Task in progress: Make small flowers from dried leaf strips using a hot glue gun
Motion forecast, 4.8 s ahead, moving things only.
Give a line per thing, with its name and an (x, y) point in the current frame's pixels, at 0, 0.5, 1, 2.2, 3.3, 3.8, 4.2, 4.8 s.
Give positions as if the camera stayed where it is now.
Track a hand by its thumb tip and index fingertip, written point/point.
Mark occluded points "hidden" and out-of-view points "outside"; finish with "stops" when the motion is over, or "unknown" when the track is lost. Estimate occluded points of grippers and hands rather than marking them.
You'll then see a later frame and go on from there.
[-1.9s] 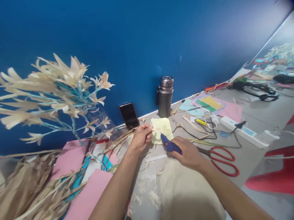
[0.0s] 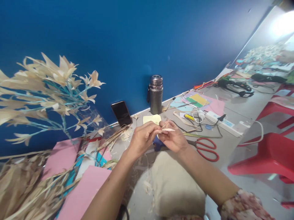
right hand: (164, 127)/(168, 127) (165, 126)/(166, 127) (165, 126)/(165, 127) (164, 127)/(166, 131) (164, 125)/(164, 130) (163, 130)/(166, 134) (163, 131)/(165, 136) (167, 126)/(164, 131)

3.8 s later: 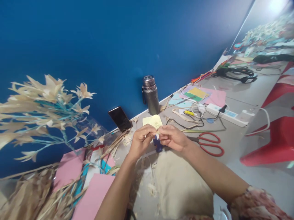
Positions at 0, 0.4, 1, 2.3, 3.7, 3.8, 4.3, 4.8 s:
small dried-leaf flower on a thin stem: (157, 133) (157, 135) (158, 131) (157, 137) (153, 138) (154, 138) (154, 134) (153, 136)
left hand: (156, 133)/(159, 135) (158, 134)/(158, 137) (157, 131)/(157, 135) (158, 139)/(158, 143) (154, 139)/(152, 140) (154, 139)/(153, 139) (151, 136)/(151, 133) (152, 140)/(151, 140)
right hand: (158, 130)/(163, 134) (158, 132)/(162, 136) (162, 127)/(160, 131) (158, 135)/(157, 137) (155, 136)/(156, 138) (155, 135)/(156, 138) (156, 132)/(158, 135) (153, 136)/(155, 139)

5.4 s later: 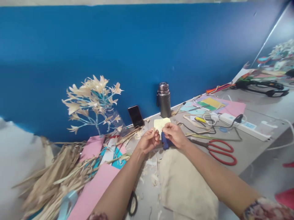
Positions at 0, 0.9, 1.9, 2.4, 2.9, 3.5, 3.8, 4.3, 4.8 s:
small dried-leaf flower on a thin stem: (158, 133) (159, 133) (103, 97) (30, 90) (19, 75) (119, 155) (126, 157) (133, 157) (133, 164)
small dried-leaf petal: hidden hidden hidden hidden hidden hidden hidden (140, 130) (136, 153)
left hand: (157, 133)/(155, 135) (158, 135)/(156, 135) (104, 99)/(105, 105) (44, 96)/(44, 97) (36, 87)/(27, 86) (117, 156)/(113, 161) (125, 157)/(123, 160) (134, 157)/(132, 161) (132, 160)/(132, 163)
right hand: (162, 129)/(165, 130) (160, 133)/(160, 134) (153, 136)/(153, 139) (132, 156)/(124, 157) unknown

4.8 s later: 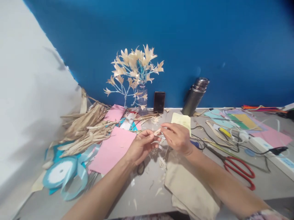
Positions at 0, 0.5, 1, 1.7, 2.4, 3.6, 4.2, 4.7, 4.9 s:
blue hot glue gun: (194, 144) (194, 144) (194, 144) (194, 144) (194, 144) (194, 144) (194, 144) (183, 136) (183, 136)
small dried-leaf flower on a thin stem: (155, 138) (163, 145) (162, 144) (164, 145) (164, 147) (155, 142) (158, 142) (166, 125) (170, 125)
small dried-leaf petal: (158, 131) (163, 138) (164, 138) (163, 141) (163, 142) (157, 139) (157, 140) (168, 125) (171, 125)
left hand: (156, 135)/(154, 137) (162, 144)/(161, 147) (161, 142)/(158, 145) (165, 145)/(162, 147) (165, 147)/(163, 149) (155, 136)/(152, 139) (157, 137)/(153, 138) (170, 120)/(165, 120) (175, 120)/(169, 120)
right hand: (164, 131)/(159, 131) (166, 133)/(164, 137) (167, 134)/(168, 138) (163, 140)/(164, 142) (163, 137)/(164, 141) (160, 138)/(162, 139) (162, 139)/(163, 138) (184, 141)/(186, 136) (184, 141)/(186, 138)

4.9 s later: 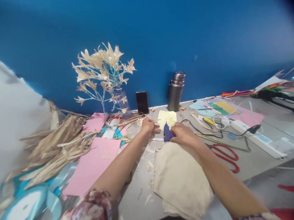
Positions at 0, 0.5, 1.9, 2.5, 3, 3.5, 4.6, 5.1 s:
blue hot glue gun: (169, 134) (189, 113) (172, 117) (173, 117) (172, 117) (173, 116) (166, 123) (173, 126)
small dried-leaf flower on a thin stem: (155, 125) (155, 125) (153, 120) (153, 119) (153, 119) (153, 118) (153, 116) (153, 114)
small dried-leaf petal: (157, 125) (156, 125) (155, 119) (154, 118) (154, 118) (154, 117) (154, 115) (155, 113)
left hand: (159, 119)/(153, 120) (157, 121)/(153, 121) (155, 119)/(151, 118) (154, 119)/(150, 118) (154, 119)/(150, 117) (154, 118)/(150, 117) (155, 115)/(150, 116) (154, 111)/(150, 114)
right hand: (171, 139)/(173, 135) (190, 112)/(184, 114) (172, 120)/(174, 128) (173, 120)/(174, 127) (172, 120)/(173, 128) (172, 119)/(174, 127) (165, 129)/(169, 126) (173, 132)/(175, 129)

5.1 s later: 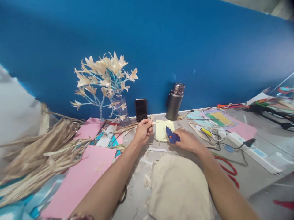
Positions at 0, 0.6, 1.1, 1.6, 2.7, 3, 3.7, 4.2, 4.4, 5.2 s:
small dried-leaf flower on a thin stem: (153, 123) (165, 129) (161, 129) (172, 136) (172, 138) (171, 137) (168, 134) (167, 131) stops
small dried-leaf petal: (154, 122) (167, 129) (168, 129) (175, 136) (175, 139) (174, 138) (171, 133) (169, 129) stops
left hand: (154, 120)/(150, 122) (166, 130)/(165, 131) (164, 127)/(160, 128) (173, 137)/(168, 138) (173, 137)/(170, 139) (171, 136)/(169, 138) (169, 135)/(165, 136) (167, 132)/(164, 133) (167, 132)/(165, 133) (170, 133)/(167, 133)
right hand: (171, 143)/(174, 139) (168, 131)/(166, 132) (170, 129)/(170, 130) (175, 129)/(174, 128) (175, 135)/(175, 134) (175, 134)/(173, 134) (170, 137)/(168, 133) (169, 131)/(171, 132) (171, 129)/(171, 132) (172, 128)/(172, 132)

